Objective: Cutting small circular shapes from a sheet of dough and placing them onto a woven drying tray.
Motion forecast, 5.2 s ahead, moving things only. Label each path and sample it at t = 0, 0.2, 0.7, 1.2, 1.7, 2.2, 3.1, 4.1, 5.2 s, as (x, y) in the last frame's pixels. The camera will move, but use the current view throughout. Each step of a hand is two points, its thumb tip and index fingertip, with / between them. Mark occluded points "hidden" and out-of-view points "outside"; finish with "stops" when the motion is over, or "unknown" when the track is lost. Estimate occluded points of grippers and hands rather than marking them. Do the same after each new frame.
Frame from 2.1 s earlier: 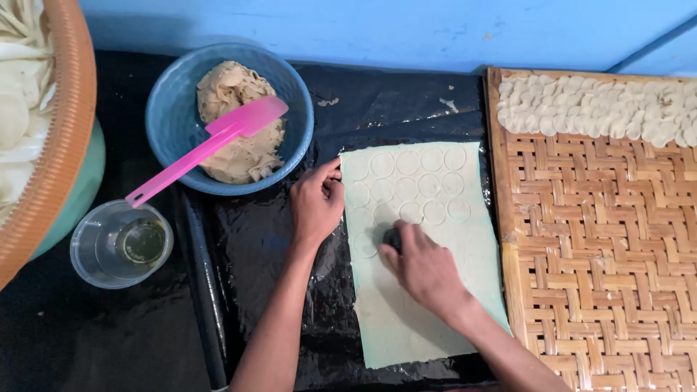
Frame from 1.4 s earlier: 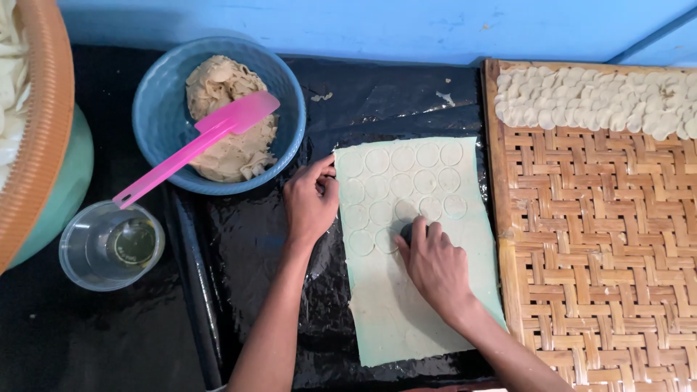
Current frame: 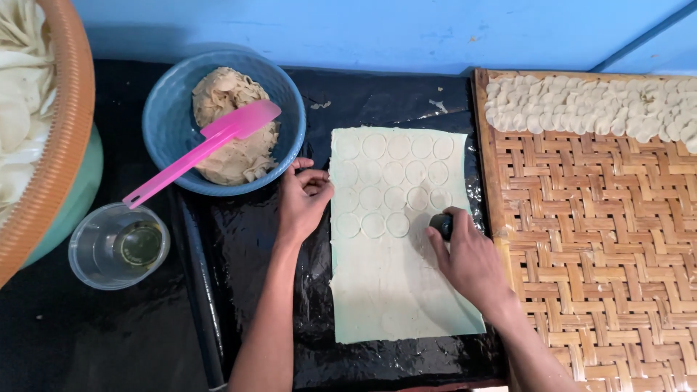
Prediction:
small dark round dough cutter: (441, 225) (427, 222) (417, 219) (418, 220) (448, 223) (444, 219) (439, 340) (347, 228) (376, 229)
pale green sheet with rolled dough: (403, 232) (402, 230) (402, 230) (401, 232) (401, 234) (402, 231) (405, 231) (400, 206) (402, 209)
left hand: (331, 185)/(311, 165) (331, 183)/(309, 161) (330, 184)/(311, 163) (330, 184)/(313, 162) (328, 185)/(316, 165) (327, 183)/(318, 165) (330, 175)/(320, 165) (328, 170)/(316, 155) (328, 170)/(316, 155)
right hand: (432, 228)/(453, 213) (418, 232)/(437, 210) (410, 223)/(433, 213) (411, 223)/(431, 213) (438, 229)/(459, 212) (431, 224)/(456, 217) (437, 349)/(448, 336) (334, 237)/(357, 220) (369, 241)/(384, 213)

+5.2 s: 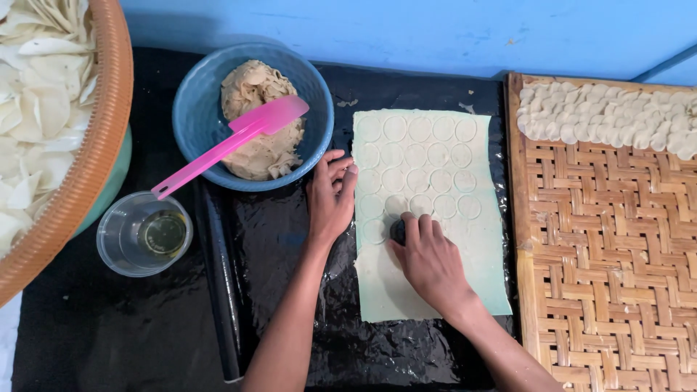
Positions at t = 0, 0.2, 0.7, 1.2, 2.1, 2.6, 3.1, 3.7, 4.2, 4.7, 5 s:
small dark round dough cutter: (399, 231) (396, 226) (396, 230) (426, 231) (455, 228) (450, 229) (449, 229) (485, 234) (468, 231) (490, 236) (469, 318)
right hand: (390, 243)/(408, 216) (383, 232)/(409, 223) (385, 240)/(403, 223) (416, 241)/(436, 219) (443, 233)/(466, 217) (436, 231)/(465, 230) (437, 234)/(462, 223) (473, 242)/(496, 223) (457, 235)/(484, 226) (482, 239)/(503, 237) (464, 324)/(476, 309)

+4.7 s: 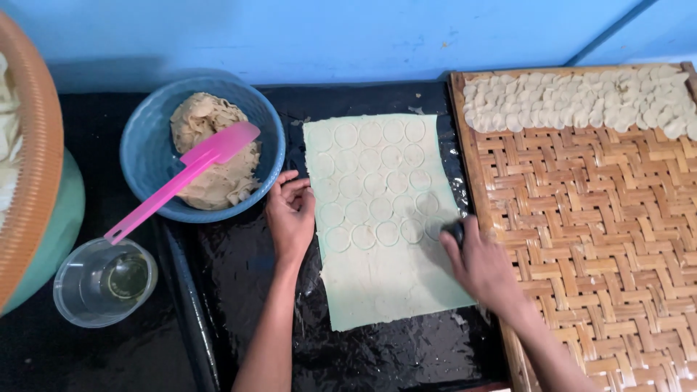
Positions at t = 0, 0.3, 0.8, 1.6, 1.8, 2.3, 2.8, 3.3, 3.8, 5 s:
small dark round dough cutter: (453, 232) (442, 315) (367, 258) (339, 245) (356, 240) (352, 273) (355, 272) (374, 243) (372, 244) (394, 234)
pale green sheet with rolled dough: (383, 217) (387, 216) (384, 197) stops
right hand: (445, 236)/(466, 231) (437, 321)/(449, 305) (357, 267)/(376, 243) (330, 257)/(352, 235) (343, 255)/(363, 235) (341, 285)/(366, 265) (349, 278)/(368, 257) (367, 257)/(380, 228) (361, 255)/(379, 230) (379, 242)/(403, 227)

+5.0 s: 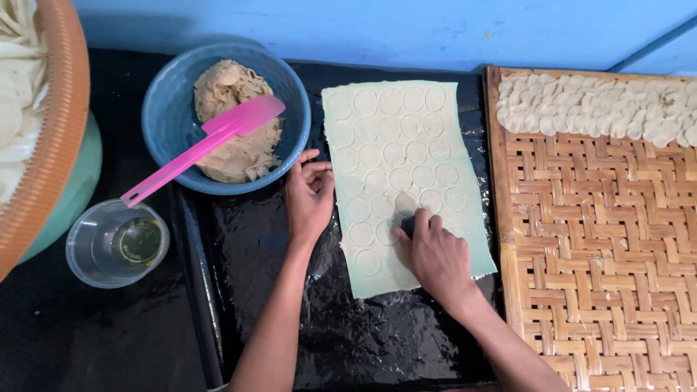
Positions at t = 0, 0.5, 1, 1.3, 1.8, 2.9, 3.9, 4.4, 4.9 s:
small dark round dough cutter: (411, 225) (407, 228) (442, 233) (438, 230) (432, 224) (459, 230) (441, 220) (384, 255) (370, 248)
pale green sheet with rolled dough: (404, 183) (404, 185) (402, 190) (399, 189) (400, 185) (390, 180) (387, 180) (393, 177) (395, 176)
left hand: (330, 174)/(316, 152) (328, 174)/(315, 152) (329, 175)/(316, 152) (328, 175)/(316, 152) (326, 173)/(315, 153) (317, 154)/(309, 146) stops
right hand: (394, 233)/(419, 220) (397, 233)/(420, 218) (436, 241)/(439, 217) (427, 241)/(447, 212) (418, 230)/(444, 223) (450, 237)/(472, 218) (430, 223)/(457, 214) (375, 267)/(392, 240) (359, 259)/(384, 238)

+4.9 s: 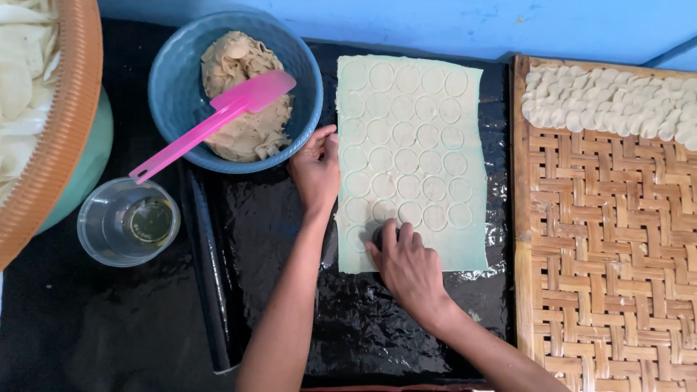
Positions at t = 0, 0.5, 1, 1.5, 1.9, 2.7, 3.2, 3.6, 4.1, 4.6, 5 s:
small dark round dough cutter: (381, 236) (384, 237) (417, 246) (411, 243) (412, 239) (440, 245) (449, 241) (472, 245) (467, 242) (516, 255) (491, 276)
pale green sheet with rolled dough: (411, 163) (412, 165) (411, 167) (410, 164) (410, 164) (414, 166) (411, 168) (414, 170) (412, 168) (412, 169) (409, 190)
left hand: (333, 136)/(333, 129) (335, 138)/(334, 130) (336, 137)/(336, 131) (334, 137)/(334, 130) (334, 138)/(334, 131) (336, 139)/(336, 130) (334, 140)/(334, 130) (337, 141)/(336, 132) (335, 140)/(335, 132) (333, 142)/(333, 135) (328, 140)/(345, 140)
right hand: (369, 247)/(396, 227) (370, 250)/(391, 225) (409, 256)/(427, 231) (404, 251)/(424, 233) (401, 252)/(422, 229) (427, 254)/(454, 244) (445, 244)/(466, 230) (461, 253)/(483, 235) (454, 249)/(480, 237) (511, 253)/(526, 250) (492, 287)/(497, 271)

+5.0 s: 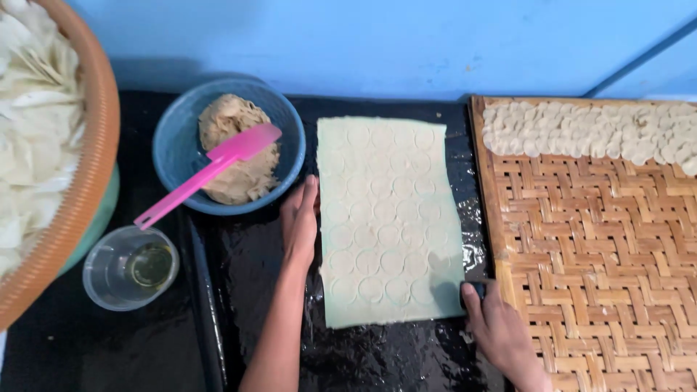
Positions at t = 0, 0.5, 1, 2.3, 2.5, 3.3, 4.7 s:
small dark round dough cutter: (474, 291) (467, 186) hidden (380, 158) (377, 157) (367, 166) (455, 142)
pale green sheet with rolled dough: (388, 218) (386, 236) (384, 235) (387, 247) (385, 244) (385, 248) (391, 249)
left hand: (310, 181)/(326, 179) (312, 194)/(323, 200) (312, 197)/(319, 200) (319, 217)/(307, 213) (318, 216)/(307, 212) (313, 213)/(310, 212) (315, 213)/(313, 216)
right hand: (476, 301)/(480, 285) (455, 190)/(484, 174) (405, 174)/(424, 151) (376, 172)/(387, 142) (369, 165)/(387, 156) (364, 180)/(375, 151) (445, 145)/(469, 132)

